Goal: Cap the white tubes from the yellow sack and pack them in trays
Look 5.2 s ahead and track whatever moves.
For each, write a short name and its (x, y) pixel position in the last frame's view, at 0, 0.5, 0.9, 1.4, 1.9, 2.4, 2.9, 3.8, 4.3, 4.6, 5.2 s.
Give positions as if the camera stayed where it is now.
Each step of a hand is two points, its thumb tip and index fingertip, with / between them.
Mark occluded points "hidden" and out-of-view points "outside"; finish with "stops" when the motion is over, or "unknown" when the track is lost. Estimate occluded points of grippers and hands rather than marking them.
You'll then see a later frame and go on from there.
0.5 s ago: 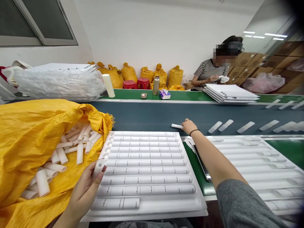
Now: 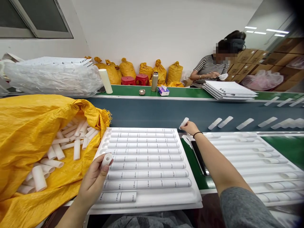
white printed tube sleeve: (184, 123) (180, 133) stops
white printed tube sleeve: (128, 197) (128, 198) (128, 200) (127, 190) (116, 198) (180, 124) (169, 135) stops
white printed tube sleeve: (111, 197) (111, 197) (111, 197) (111, 197) (111, 197) (111, 197) (116, 200) (104, 189) (98, 198) (166, 128) (172, 128)
plain white plastic tube: (106, 161) (117, 168) (115, 169) (121, 183) (125, 186) hidden hidden hidden hidden hidden hidden
plain white plastic tube: hidden hidden hidden hidden hidden (53, 164) (72, 166) (108, 179) (116, 182) hidden hidden
left hand: (107, 166)/(108, 157) (115, 171)/(116, 163) (114, 177)/(118, 165) (124, 188)/(130, 176) (130, 193)/(128, 164) (58, 168)/(54, 162) (80, 163)/(81, 157) (107, 187)/(112, 174) (116, 189)/(120, 170) (79, 157)/(84, 147) (77, 155)/(80, 148)
right hand: (181, 126)/(183, 127) (136, 206)/(135, 210) (137, 197)/(133, 191) (146, 179)/(137, 171) (138, 187)/(134, 177) (178, 124)/(181, 125) (125, 204)/(120, 205) (132, 176)/(125, 167) (127, 186)/(124, 179) (165, 130)/(166, 128) (156, 140)/(157, 136)

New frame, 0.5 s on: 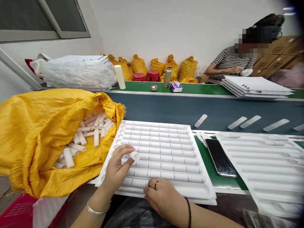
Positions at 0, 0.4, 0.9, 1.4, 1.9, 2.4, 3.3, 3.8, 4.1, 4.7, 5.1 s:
white printed tube sleeve: (143, 183) (145, 183) (153, 168) (146, 172) (195, 119) (194, 123) stops
white printed tube sleeve: (127, 182) (127, 182) (127, 182) (127, 182) (127, 182) (133, 183) (133, 165) (130, 170) (182, 122) (192, 120) (192, 120)
plain white plastic tube: (133, 155) (133, 156) (138, 168) (141, 171) hidden hidden hidden hidden hidden hidden hidden
plain white plastic tube: hidden hidden hidden hidden (79, 147) (95, 150) (127, 163) (135, 167) hidden hidden hidden
left hand: (132, 158)/(133, 150) (132, 162)/(135, 153) (142, 172)/(146, 163) (146, 178)/(146, 151) (82, 151)/(79, 147) (102, 148)/(101, 144) (126, 170)/(131, 159) (134, 173)/(140, 155) (100, 143)/(103, 135) (99, 141)/(100, 136) (106, 146)/(100, 140)
right hand: (150, 192)/(149, 195) (151, 184)/(147, 178) (163, 167)/(154, 159) (153, 174)/(149, 165) (192, 120)/(196, 121) (140, 189)/(135, 188) (149, 163)/(143, 154) (145, 171)/(141, 165) (179, 125)/(180, 123) (169, 134)/(171, 130) (105, 184)/(108, 182)

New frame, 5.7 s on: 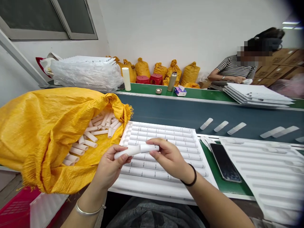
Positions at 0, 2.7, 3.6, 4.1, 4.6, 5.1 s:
white printed tube sleeve: (150, 148) (230, 124) stops
white printed tube sleeve: hidden (231, 173) (231, 159) (188, 165) (207, 124) (217, 125)
plain white plastic tube: hidden hidden (161, 155) (159, 163) hidden hidden
right hand: (153, 151)/(148, 142) (212, 184)/(203, 176) (186, 157)/(178, 149) (170, 161)/(167, 155) (199, 127)/(202, 128) (189, 182)/(184, 180)

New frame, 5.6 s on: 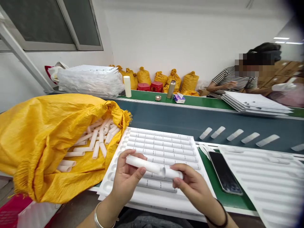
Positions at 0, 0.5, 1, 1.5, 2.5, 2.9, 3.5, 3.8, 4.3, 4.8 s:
white printed tube sleeve: (173, 173) (163, 168) (158, 156) (211, 132) stops
white printed tube sleeve: (167, 186) (167, 186) (167, 186) (167, 186) (169, 166) (166, 166) (157, 168) (157, 178) (199, 131) (199, 132)
plain white plastic tube: (143, 165) (147, 171) hidden hidden hidden hidden hidden hidden hidden hidden
plain white plastic tube: hidden hidden hidden (91, 150) (147, 167) (149, 168) (149, 172) hidden hidden hidden
left hand: (142, 167)/(133, 154) (151, 175)/(150, 170) (133, 168)/(133, 156) (95, 150)/(98, 148) (144, 170)/(142, 163) (144, 173)/(150, 164) (143, 174)/(155, 167) (138, 181)/(150, 172) unknown
right hand: (178, 178)/(175, 168) (170, 171)/(164, 162) (170, 157)/(170, 152) (196, 136)/(198, 137) (178, 170)/(170, 163) (173, 167)/(167, 160) (164, 166)/(162, 175) (157, 189)/(156, 183) (194, 132)/(196, 133) (164, 193)/(159, 187)

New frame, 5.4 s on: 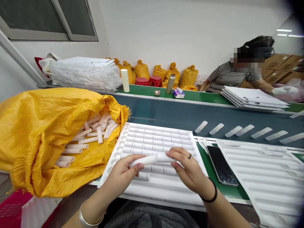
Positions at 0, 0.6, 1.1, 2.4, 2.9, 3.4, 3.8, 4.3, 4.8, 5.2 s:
white printed tube sleeve: (166, 157) (164, 159) (156, 175) (213, 126) stops
white printed tube sleeve: (143, 176) (143, 176) (143, 176) (143, 176) (158, 160) (163, 159) (163, 163) (199, 123) (202, 126) (202, 126)
plain white plastic tube: (143, 161) (149, 162) (146, 176) hidden hidden hidden hidden hidden hidden hidden
plain white plastic tube: hidden hidden hidden (137, 152) (137, 158) (143, 164) (148, 168) hidden hidden hidden
plain white plastic tube: hidden hidden hidden hidden hidden hidden hidden (90, 140) (102, 142) (122, 143)
left hand: (142, 163)/(144, 157) (142, 169)/(151, 156) (139, 177)/(149, 164) (135, 155)/(137, 147) (133, 158)/(132, 154) (142, 168)/(142, 162) (146, 172)/(148, 168) (107, 146)/(100, 138) (107, 142)/(107, 138) (128, 150)/(112, 131)
right hand: (174, 163)/(166, 154) (169, 161)/(163, 154) (155, 180)/(151, 169) (149, 183)/(146, 171) (163, 165)/(160, 156) (167, 164)/(161, 155) (166, 169)/(160, 159) (192, 127)/(194, 126) (176, 147)/(177, 142) (136, 174)/(135, 170)

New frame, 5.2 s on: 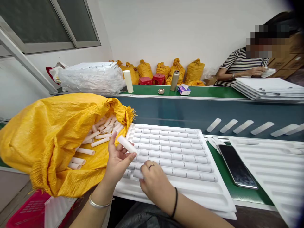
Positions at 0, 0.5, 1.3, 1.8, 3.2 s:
white printed tube sleeve: (140, 174) (159, 159) (162, 154) (207, 126) (216, 128)
white printed tube sleeve: (127, 174) (127, 174) (127, 174) (127, 174) (172, 158)
plain white plastic tube: (128, 145) (141, 163) hidden hidden hidden
plain white plastic tube: (85, 151) (85, 151) (85, 151) (91, 149) (150, 161)
left hand: (135, 152)/(118, 133) (145, 164)/(144, 158) (131, 163)/(131, 148) (95, 149)/(94, 148) (144, 159)/(142, 156)
right hand: (144, 175)/(142, 172) (168, 162)/(160, 155) (174, 152)/(173, 149) (204, 131)/(207, 131) (182, 164)/(173, 155)

